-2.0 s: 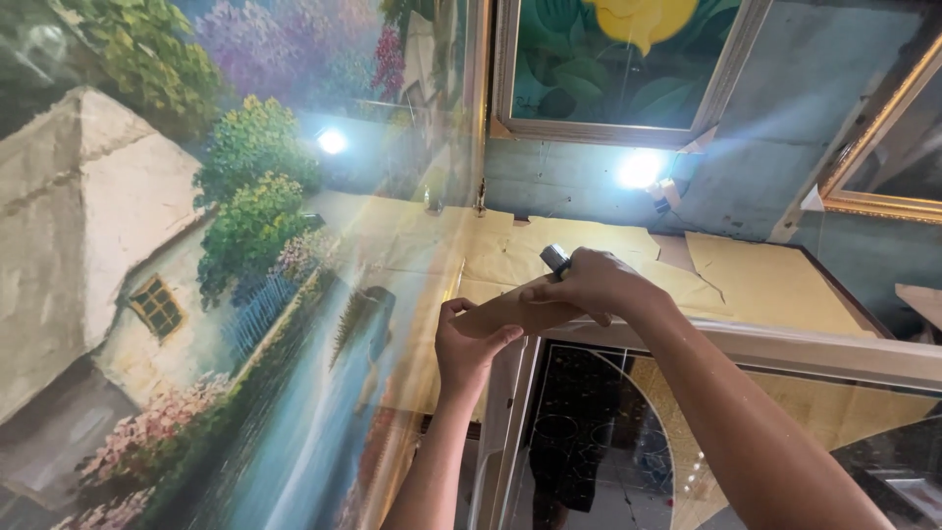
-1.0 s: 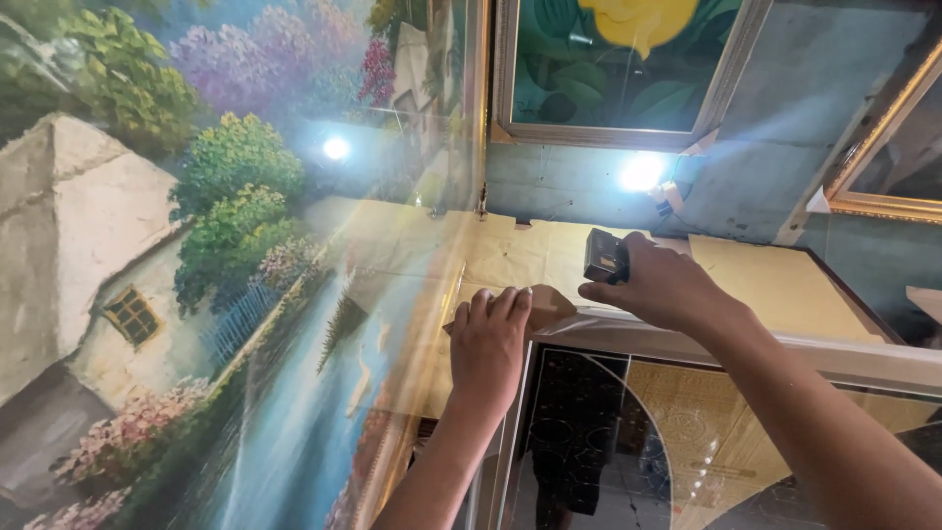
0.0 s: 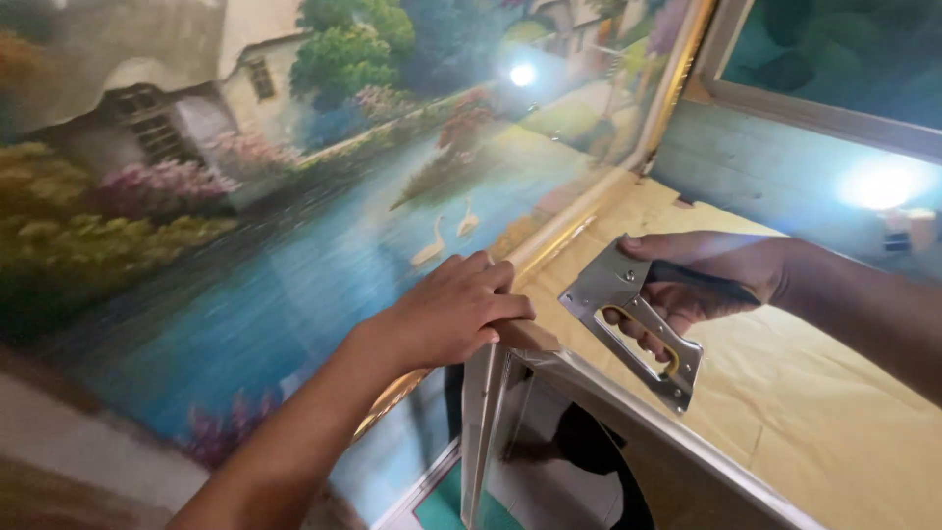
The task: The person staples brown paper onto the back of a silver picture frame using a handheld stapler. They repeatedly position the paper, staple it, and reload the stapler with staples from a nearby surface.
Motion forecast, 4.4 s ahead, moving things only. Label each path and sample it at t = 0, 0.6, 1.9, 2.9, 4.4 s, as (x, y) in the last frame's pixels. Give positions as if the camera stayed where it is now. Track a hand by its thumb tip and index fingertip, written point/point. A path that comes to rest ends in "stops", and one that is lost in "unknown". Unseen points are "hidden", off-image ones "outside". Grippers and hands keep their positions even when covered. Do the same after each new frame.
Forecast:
silver staple gun: (633, 312) (500, 444) outside (761, 284) outside
folded brown paper piece: (523, 333) (398, 456) outside (587, 269) outside
left hand: (497, 335)/(523, 321) (379, 441)/(406, 437) outside (562, 275)/(587, 261) outside
right hand: (624, 245)/(607, 317) (474, 347)/(469, 453) (339, 485)/outside (732, 334)/(778, 288) outside

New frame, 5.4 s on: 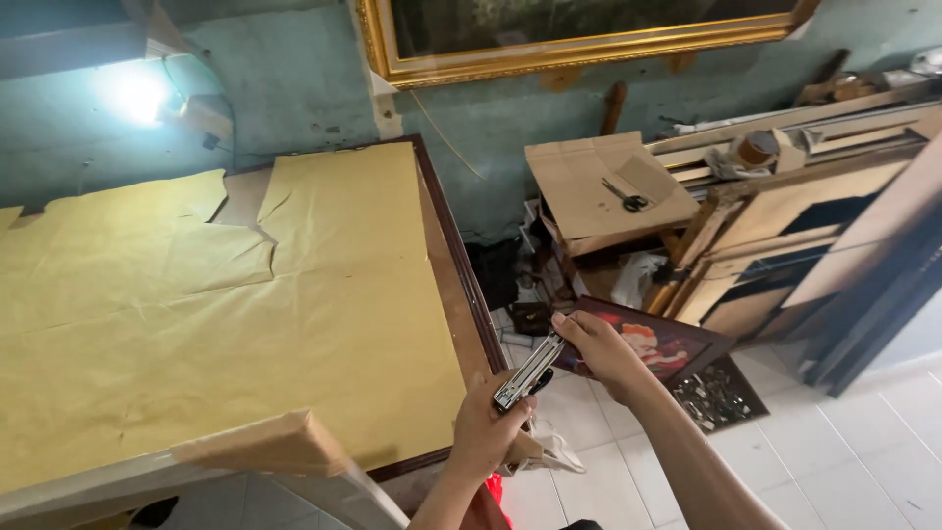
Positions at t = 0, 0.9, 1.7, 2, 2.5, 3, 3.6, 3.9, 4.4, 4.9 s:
silver staple gun: (530, 371) (531, 405) (626, 230) (629, 211) (600, 217) (581, 247) (567, 257) (567, 255) (570, 246) (576, 246)
folded brown paper piece: (521, 446) (584, 456) (642, 281) (642, 256) (629, 256) (611, 285) (599, 299) (599, 296) (605, 289) (611, 288)
strip of staples: hidden hidden hidden hidden (618, 119) (593, 217) (575, 234) (576, 232) (585, 219) hidden
left hand: (532, 397)/(535, 391) (561, 426)/(547, 419) (637, 253)/(631, 251) (639, 232)/(636, 229) (610, 229)/(598, 222) (593, 258)/(578, 246) (581, 270)/(566, 257) (580, 267)/(566, 253) (585, 262)/(569, 246) (585, 261)/(573, 243)
right hand: (555, 312)/(576, 338) (540, 336)/(541, 345) (622, 206)/(615, 209) (619, 203)/(599, 204) (618, 122)/(614, 118) (597, 210)/(588, 214) (583, 227)/(572, 228) (584, 226)/(574, 224) (594, 214)/(583, 211) (594, 217)/(594, 214)

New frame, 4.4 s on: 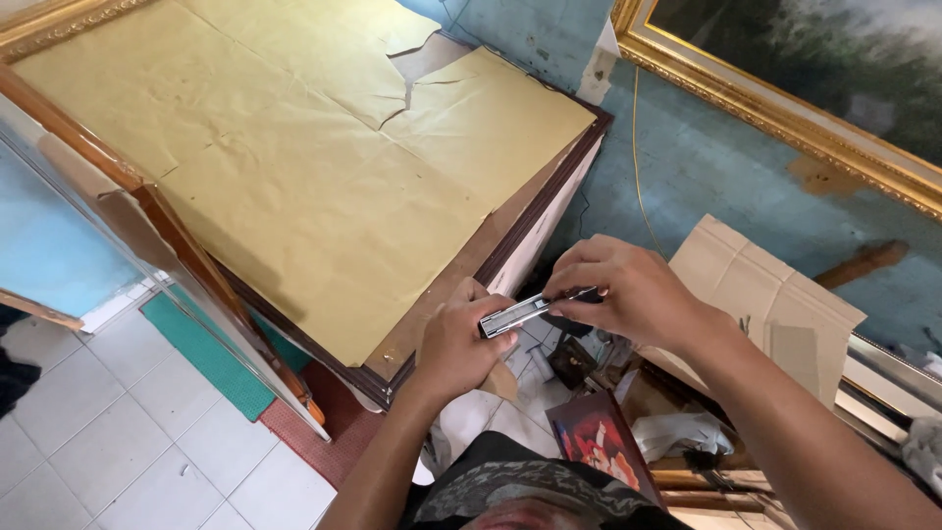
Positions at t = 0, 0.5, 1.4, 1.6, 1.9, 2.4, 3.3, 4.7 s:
silver staple gun: (518, 314) (523, 319) (515, 313) (524, 311) (523, 306) (524, 303) (533, 287) (527, 305)
folded brown paper piece: (499, 381) (507, 388) (504, 381) (513, 380) (517, 373) (519, 374) (523, 369) (520, 381)
left hand: (512, 340)/(518, 313) (515, 340)/(525, 314) (505, 337)/(512, 308) (515, 333)/(519, 303) (521, 329)/(521, 300) (522, 325)/(523, 296) (522, 317)/(521, 289) (524, 329)/(524, 300)
right hand: (555, 307)/(545, 293) (551, 309)/(559, 308) (549, 311)/(548, 311) (557, 305)/(562, 301) (562, 301)/(561, 293) (556, 301)/(558, 295) (547, 306)/(540, 291) (551, 287)/(555, 278)

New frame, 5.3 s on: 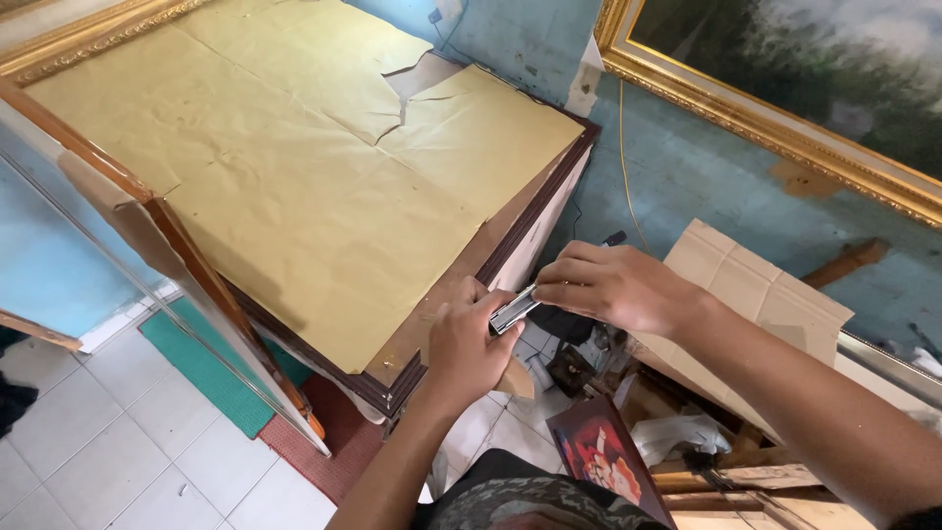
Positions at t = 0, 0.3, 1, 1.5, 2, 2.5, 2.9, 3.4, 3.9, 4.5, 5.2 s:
folded brown paper piece: (515, 380) (515, 380) (509, 378) (487, 387) (485, 389) (485, 393) (480, 393) (485, 393) (488, 392) (493, 393) (500, 400)
left hand: (518, 325)/(516, 300) (518, 326)/(515, 300) (525, 325)/(519, 307) (495, 316)/(507, 326) (499, 314)/(502, 324) (502, 318)/(499, 324) (502, 313)/(500, 324) (507, 308)/(505, 320) (508, 311)/(500, 321) (507, 308)/(507, 329) (511, 314)/(501, 332)
right hand: (548, 294)/(536, 294) (552, 291)/(533, 290) (542, 281)/(543, 262) (502, 319)/(510, 288) (503, 297)/(509, 281) (506, 304)/(505, 280) (510, 303)/(509, 271) (515, 301)/(524, 263) (511, 297)/(535, 280) (513, 294)/(552, 288) (522, 290)/(553, 270)

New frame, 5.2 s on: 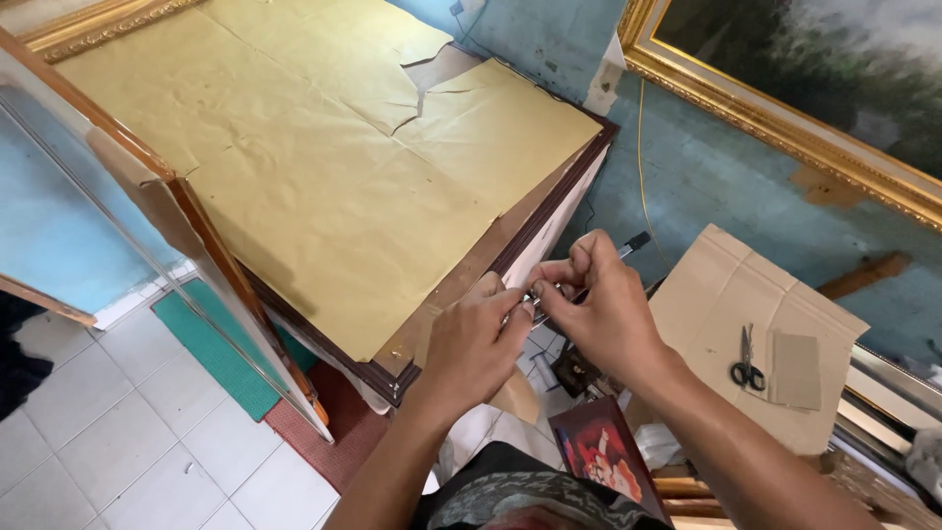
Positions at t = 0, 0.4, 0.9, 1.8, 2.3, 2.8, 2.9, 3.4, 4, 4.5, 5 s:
silver staple gun: (536, 297) (555, 305) (542, 315) (529, 316) (504, 299) (476, 315) (467, 310) (406, 270) (421, 269) (181, 422) outside
folded brown paper piece: (514, 396) (507, 401) (505, 408) (495, 407) (466, 394) (416, 393) (411, 388) (361, 329) (353, 287) (16, 475) outside
left hand: (529, 310)/(517, 328) (525, 316)/(514, 340) (530, 320)/(516, 342) (533, 341)/(518, 326) (489, 331)/(484, 315) (461, 336)/(458, 321) (454, 330)/(449, 318) (407, 262)/(411, 274) (355, 305)/(327, 275) outside outside
right hand: (540, 287)/(573, 268) (623, 222)/(630, 203) (532, 303)/(527, 304) (554, 294)/(548, 291) (594, 190)/(555, 194) (551, 278)/(495, 292) (530, 273)/(491, 285) (420, 323)/(409, 263) (419, 273)/(421, 273) (183, 424)/(163, 417) outside

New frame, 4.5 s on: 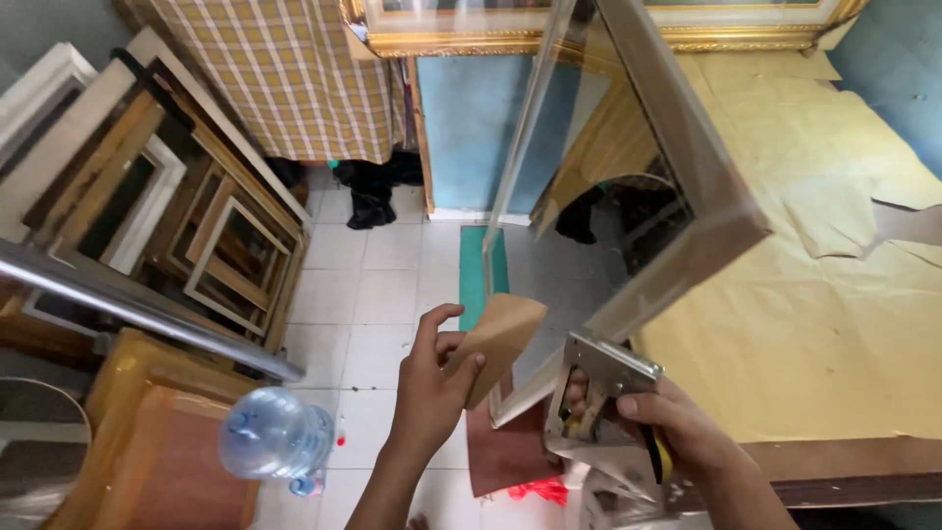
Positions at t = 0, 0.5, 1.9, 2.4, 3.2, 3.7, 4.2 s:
silver staple gun: (603, 397) (453, 250) outside outside outside outside outside
folded brown paper piece: (497, 339) (337, 197) outside outside outside outside outside
left hand: (475, 357)/(463, 312) (299, 205)/(322, 182) outside outside outside outside outside
right hand: (620, 408)/(581, 376) (456, 244)/(440, 236) outside outside outside outside outside

